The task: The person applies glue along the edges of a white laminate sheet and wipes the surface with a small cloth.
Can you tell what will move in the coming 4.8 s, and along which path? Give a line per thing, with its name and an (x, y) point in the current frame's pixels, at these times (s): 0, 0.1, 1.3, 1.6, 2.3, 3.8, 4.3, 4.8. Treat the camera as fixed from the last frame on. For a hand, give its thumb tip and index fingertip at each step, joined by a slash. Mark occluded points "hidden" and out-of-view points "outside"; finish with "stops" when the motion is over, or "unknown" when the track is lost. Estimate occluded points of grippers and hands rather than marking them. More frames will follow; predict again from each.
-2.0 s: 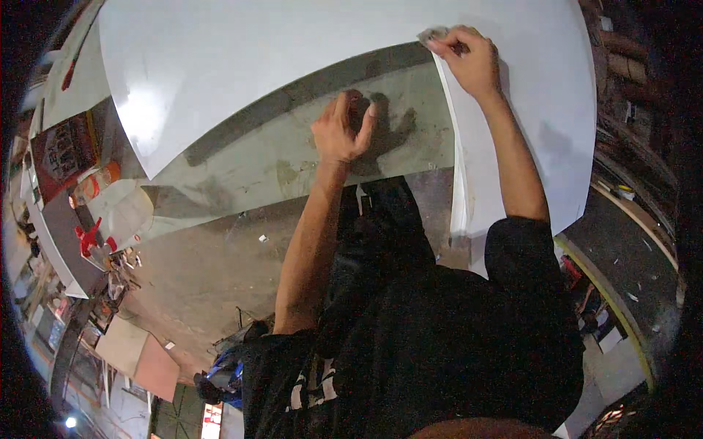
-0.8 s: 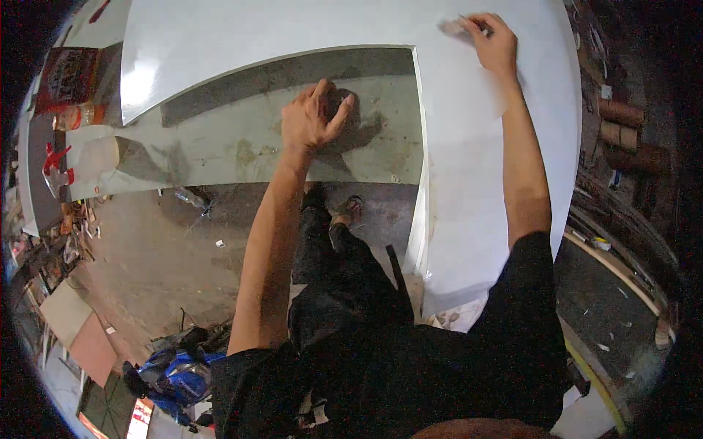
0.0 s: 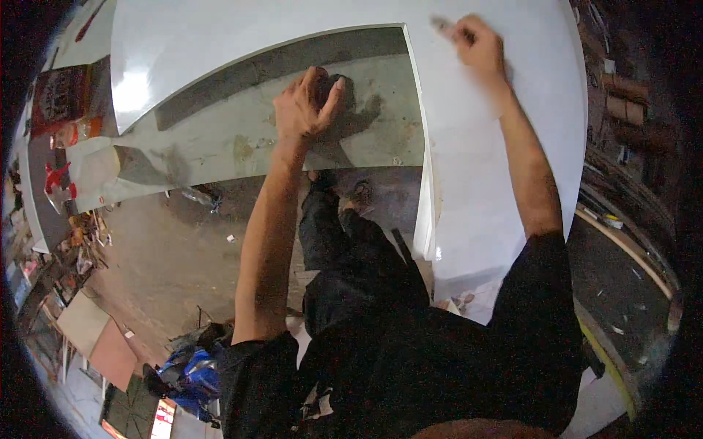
small grey cloth: (442, 25) (472, 10) (462, 236) (495, 244) (447, 282) (473, 267) (440, 268) (432, 254)
left hand: (343, 81)/(323, 81) (347, 80)/(329, 79) (328, 70)/(314, 63) (330, 67)/(313, 60) (334, 66)/(317, 48) (414, 289)/(439, 272) (421, 290)/(455, 279) (413, 293)/(453, 280)
right hand: (452, 29)/(459, 33) (468, 18)/(476, 23) (475, 247)/(475, 237) (491, 260)/(494, 252) (444, 295)/(448, 286) (477, 270)/(477, 268) (450, 268)/(450, 269) (445, 261)/(445, 259)

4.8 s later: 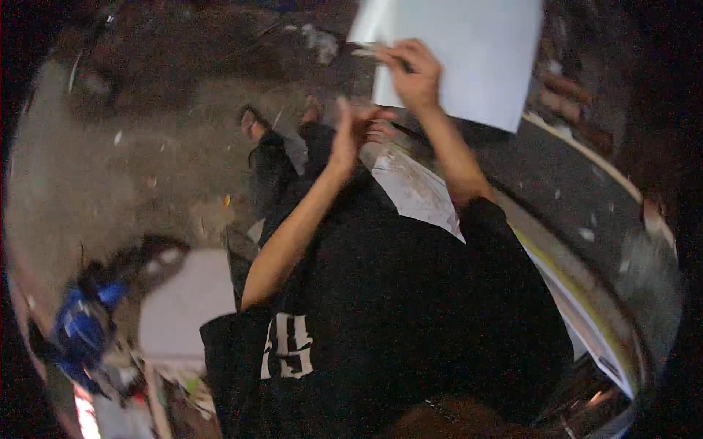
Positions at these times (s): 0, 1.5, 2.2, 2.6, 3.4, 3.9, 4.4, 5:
small grey cloth: (368, 50) outside outside outside outside outside outside outside
left hand: (338, 99)/(389, 111) (367, 83)/(363, 85) (383, 93)/(370, 92) (382, 95)/(370, 95) (385, 92)/(369, 85) (384, 94)/(373, 86) stops
right hand: (384, 64)/(386, 59) (383, 2)/outside outside outside/(400, 0) outside outside outside outside

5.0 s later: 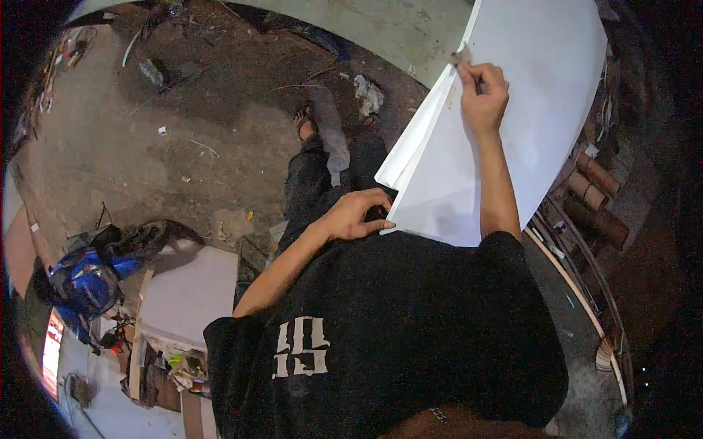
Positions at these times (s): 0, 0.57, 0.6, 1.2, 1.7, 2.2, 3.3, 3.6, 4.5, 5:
small grey cloth: (461, 56) (465, 45) (461, 54) (468, 68) (484, 28) (441, 67) (473, 42) (446, 84) (458, 69) (433, 85)
right hand: (462, 66)/(469, 69) (464, 66)/(469, 70) (462, 68)/(468, 73) (481, 72)/(485, 72) (487, 31)/(490, 27) (457, 64)/(459, 61) (476, 51)/(478, 51) (459, 88)/(464, 91) (454, 82)/(460, 85) (450, 91)/(453, 91)

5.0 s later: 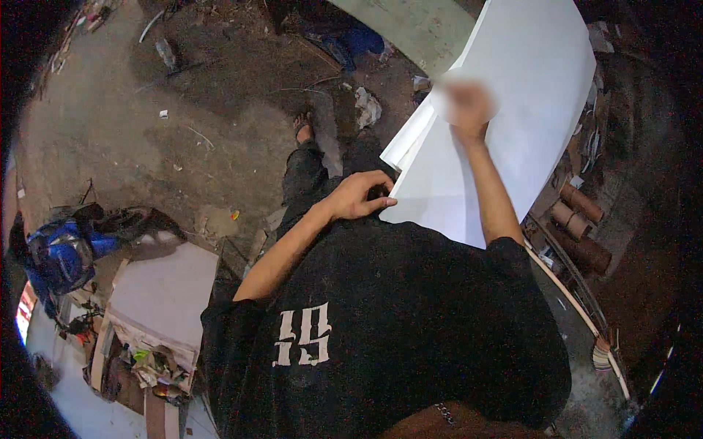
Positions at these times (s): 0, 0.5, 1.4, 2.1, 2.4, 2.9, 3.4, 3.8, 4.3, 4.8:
small grey cloth: (437, 82) (449, 79) (445, 74) (460, 146) (441, 116) (455, 212) (410, 304) (439, 296) (494, 254) (493, 239)
left hand: (394, 203)/(390, 191) (393, 203)/(388, 190) (394, 202)/(388, 189) (391, 201)/(388, 187) (386, 198)/(380, 186) (374, 206)/(361, 194) (416, 280)/(417, 272) (438, 301)/(441, 295) (452, 272)/(450, 262) (458, 182)/(462, 170)
right hand: (452, 89)/(455, 89) (450, 86)/(450, 83) (458, 68)/(458, 65) (460, 152)/(459, 151) (451, 125)/(451, 124) (459, 220)/(457, 219) (411, 305)/(408, 301) (453, 305)/(450, 293) (497, 255)/(500, 254) (495, 240)/(497, 242)

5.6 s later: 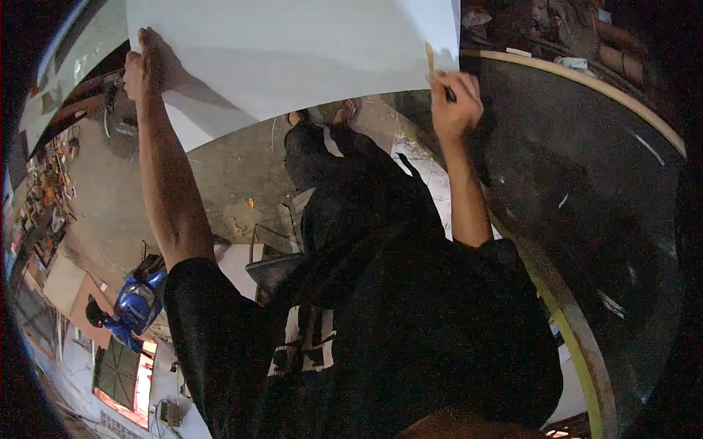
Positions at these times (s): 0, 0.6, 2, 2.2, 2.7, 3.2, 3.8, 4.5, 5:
small grey cloth: (436, 79) (438, 44) (439, 71) (443, 44) (431, 40) (439, 49) hidden hidden (434, 64)
left hand: (145, 32)/(137, 55) (151, 31)/(140, 53) (145, 31)/(137, 48) (153, 20)/(140, 39) (146, 43)/(134, 52) (148, 36)/(138, 50) (144, 35)/(128, 53) (146, 29)/(136, 46) (147, 34)/(133, 52)
right hand: (430, 74)/(438, 77) (434, 53)/(440, 53) (435, 66)/(443, 68) (439, 56)/(447, 56) (432, 40)/(443, 44) (433, 51)/(442, 54) (431, 61)/(439, 64) (436, 52)/(444, 56) (432, 65)/(438, 71)

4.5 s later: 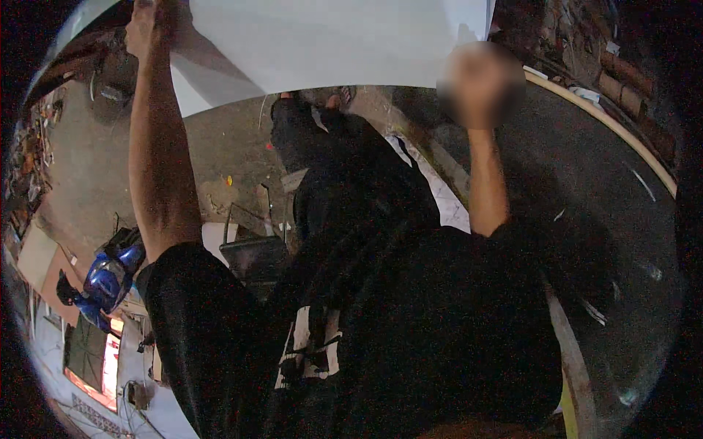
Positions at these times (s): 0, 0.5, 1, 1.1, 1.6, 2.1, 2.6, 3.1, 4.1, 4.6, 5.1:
right hand: (455, 55)/(462, 61) (448, 67)/(453, 73) (445, 71)/(451, 68) (455, 75)/(460, 73) (423, 162)/(424, 168) (329, 203)/(334, 206) (328, 170)/(328, 174) (344, 193)/(338, 189) (450, 69)/(458, 66) (460, 73)/(466, 78) (450, 66)/(455, 71)

